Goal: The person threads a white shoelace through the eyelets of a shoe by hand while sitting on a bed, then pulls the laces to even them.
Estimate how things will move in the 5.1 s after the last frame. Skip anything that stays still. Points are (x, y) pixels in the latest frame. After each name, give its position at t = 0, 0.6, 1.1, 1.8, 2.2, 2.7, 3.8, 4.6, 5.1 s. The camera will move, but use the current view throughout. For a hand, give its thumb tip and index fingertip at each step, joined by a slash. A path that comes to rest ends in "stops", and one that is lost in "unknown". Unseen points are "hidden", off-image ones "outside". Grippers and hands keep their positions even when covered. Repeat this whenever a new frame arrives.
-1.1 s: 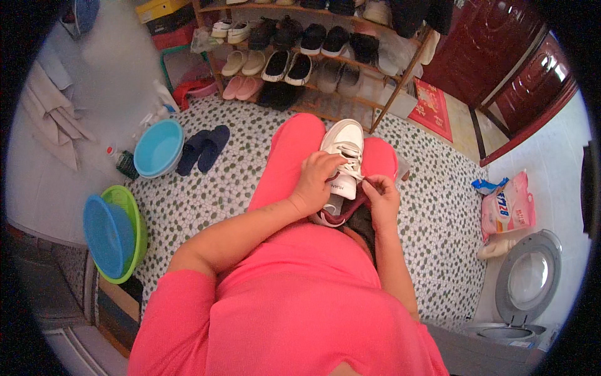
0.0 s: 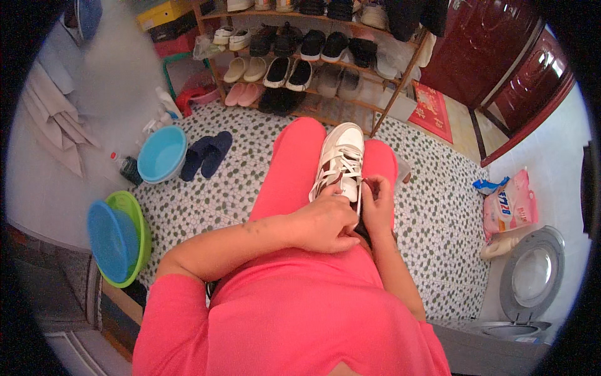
white shoelace: (338, 171) (344, 172) (344, 170) (343, 167) (350, 170) (340, 168) (339, 167) (343, 166) (338, 163)
left hand: (351, 244)/(347, 230) (357, 194)/(342, 217) (338, 212)/(327, 209) (342, 190)/(331, 171) (332, 177)/(328, 171) (326, 177)/(322, 171) (322, 177)/(319, 173) (332, 182)/(323, 180) (340, 193)/(326, 184)
right hand: (363, 185)/(366, 181) (348, 217)/(347, 209) (355, 217)/(351, 201) (350, 186)/(352, 174) (376, 171)/(373, 173) (348, 179)/(350, 171) (357, 167)/(361, 164) (361, 173)/(363, 165) (344, 176)/(348, 171)

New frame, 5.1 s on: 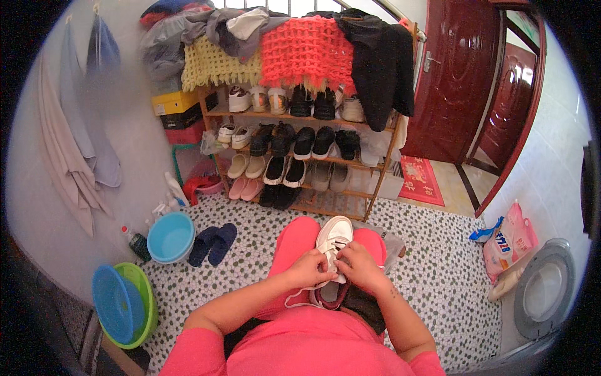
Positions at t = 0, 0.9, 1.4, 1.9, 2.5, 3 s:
white and maroon sneaker: (332, 258) (327, 244) stops
black smartphone: hidden hidden hidden hidden (350, 194) (335, 181)
left hand: (335, 277)/(322, 271) (360, 201)/(360, 205) (372, 200)/(371, 204) (360, 200)/(360, 201) (332, 181)/(346, 185) (321, 171)/(327, 171)
right hand: (337, 263)/(341, 258) (363, 10)/(372, 4) (360, 13)/(372, 14) unknown

